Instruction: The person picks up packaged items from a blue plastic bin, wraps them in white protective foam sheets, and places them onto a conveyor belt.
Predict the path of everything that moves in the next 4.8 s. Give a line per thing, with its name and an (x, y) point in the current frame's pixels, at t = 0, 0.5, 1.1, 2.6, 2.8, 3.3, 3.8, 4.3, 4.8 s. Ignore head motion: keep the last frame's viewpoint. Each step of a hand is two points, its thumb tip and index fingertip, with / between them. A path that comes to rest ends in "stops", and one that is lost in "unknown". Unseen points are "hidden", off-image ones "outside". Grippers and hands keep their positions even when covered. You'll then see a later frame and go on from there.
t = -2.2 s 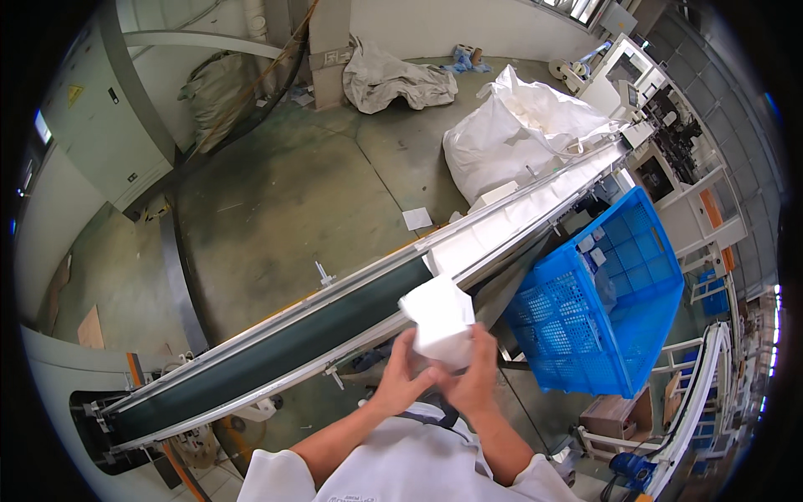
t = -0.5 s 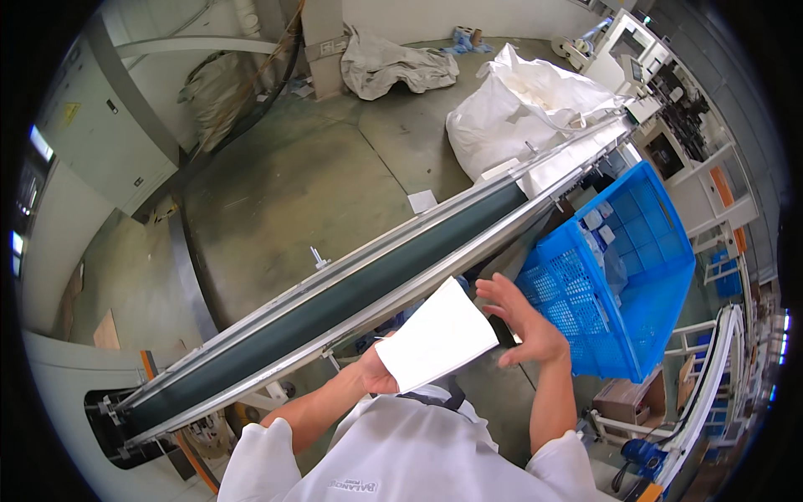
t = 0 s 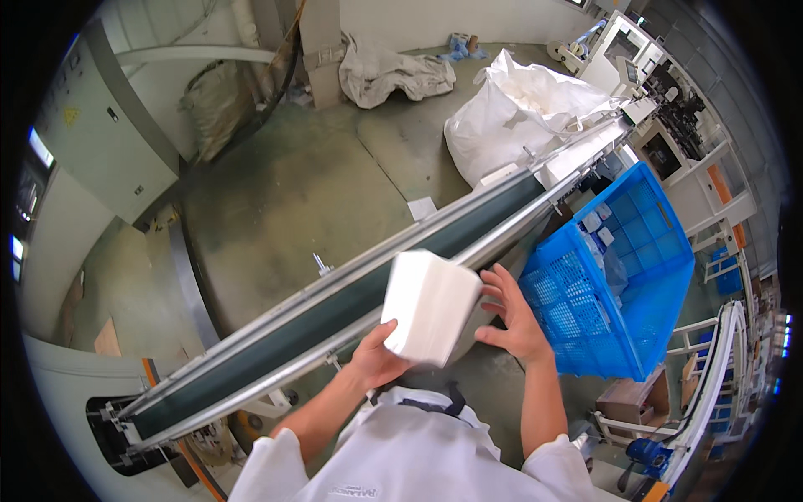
white tissue stack: (429, 307) (436, 247) (472, 391) (474, 388) (438, 390) (377, 415) (361, 440) (299, 406) (231, 370)
left hand: (392, 319)/(425, 312) (429, 290)/(425, 264) (436, 283)/(474, 298) (453, 405)/(432, 364) (413, 406)/(397, 365) (349, 420)/(347, 380) (333, 456)/(335, 416) (260, 420)/(257, 380) (213, 373)/(216, 370)
right hand: (482, 335)/(496, 269) (457, 278)/(489, 259) (510, 381)/(534, 308) (506, 398)/(506, 353) (461, 405)/(474, 357) (421, 402)/(415, 373) (389, 444)/(394, 402) (340, 354)/(312, 363) (273, 360)/(271, 356)

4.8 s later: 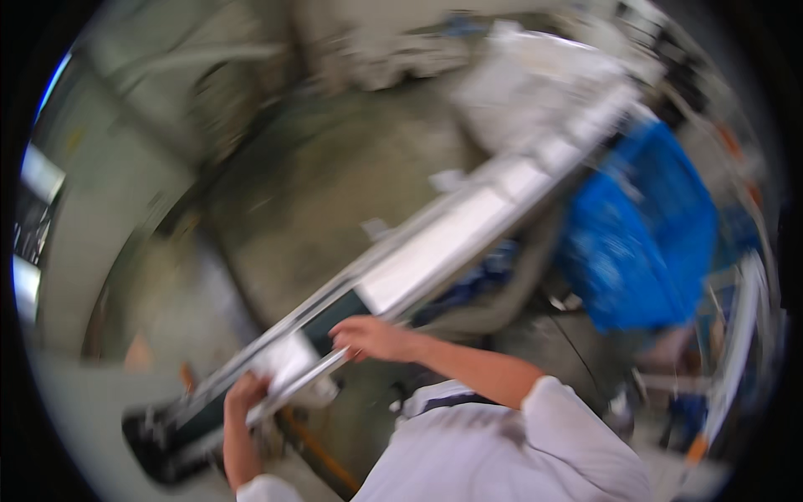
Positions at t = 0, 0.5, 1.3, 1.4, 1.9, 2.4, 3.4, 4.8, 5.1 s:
white tissue stack (light blue pack): hidden hidden (640, 235) (649, 206) (642, 167) (573, 209) (647, 340) (601, 280) (632, 267)
light blue plastic wrapper: hidden hidden hidden hidden hidden hidden (619, 325) (493, 262) hidden
left hand: (264, 371)/(267, 367) (404, 307)/(400, 299) (589, 225)/(576, 222) (614, 200)/(604, 196) (643, 154)/(632, 156) (550, 196)/(559, 199) (638, 337)/(627, 324) (498, 269)/(485, 264) (633, 301)/(604, 275)
right hand: (341, 337)/(336, 335) (655, 220)/(653, 219) (639, 234)/(637, 243) (652, 216)/(650, 217) (698, 186)/(693, 181) (616, 224)/(618, 204) (614, 307)/(591, 308) (620, 286)/(625, 267) (627, 308)/(649, 277)

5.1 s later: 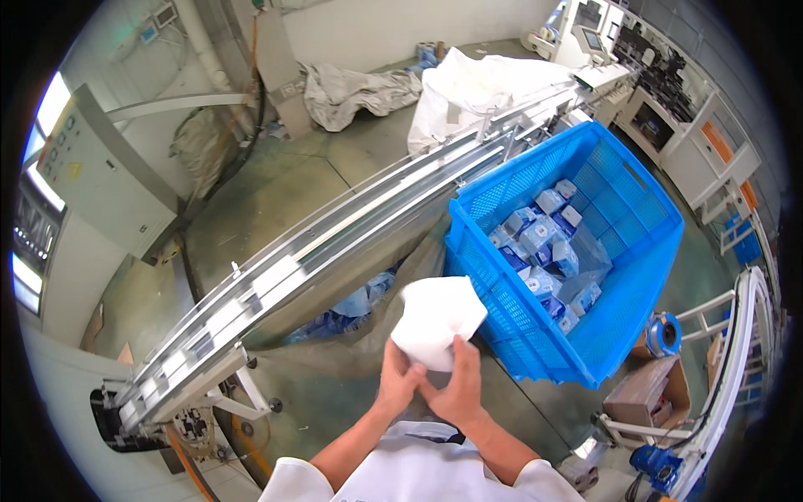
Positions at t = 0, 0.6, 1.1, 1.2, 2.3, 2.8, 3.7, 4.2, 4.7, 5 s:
white tissue stack (light blue pack): (438, 321) (441, 407) (383, 398) (356, 389) (254, 350) (222, 340) (235, 323) hidden hidden hidden
white tissue stack (blue and white pack): hidden hidden hidden hidden hidden hidden hidden hidden (569, 315) (588, 223)
left hand: (425, 364)/(408, 327) (419, 412)/(407, 377) (362, 411)/(355, 379) (341, 403)/(337, 374) (219, 333)/(247, 327) (200, 337)/(214, 319) (220, 336)/(224, 337) (286, 318)/(281, 315) (372, 278)/(364, 273) (489, 226)/(490, 229)
right hand: (424, 372)/(456, 338) (494, 384)/(477, 350) (400, 411)/(417, 356) (381, 404)/(396, 355) (265, 362)/(288, 312) (291, 317)/(298, 297) (299, 306)/(300, 297) (563, 292)/(569, 293) (551, 314)/(559, 308) (612, 229)/(596, 200)

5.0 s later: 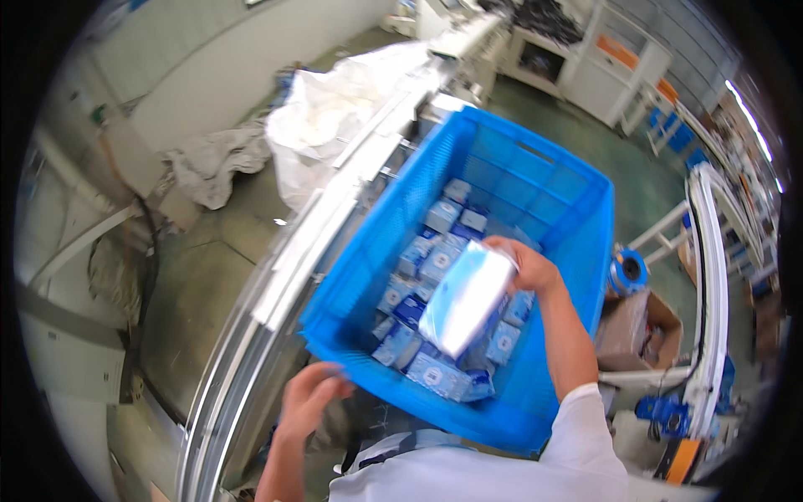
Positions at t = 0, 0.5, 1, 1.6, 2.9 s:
white tissue stack (blue and white pack): (467, 299) (283, 426) (272, 475) outside (365, 475)
light blue plastic wrapper: hidden hidden hidden outside (314, 400)
left hand: (332, 381)/(340, 371) (251, 425)/(279, 408) (265, 453)/(264, 441) (315, 499)/(320, 487) (314, 411)/(306, 402)
right hand: (503, 298)/(473, 256) (285, 430)/(281, 416) (266, 498)/(279, 501) outside/(359, 491) (363, 483)/(379, 461)

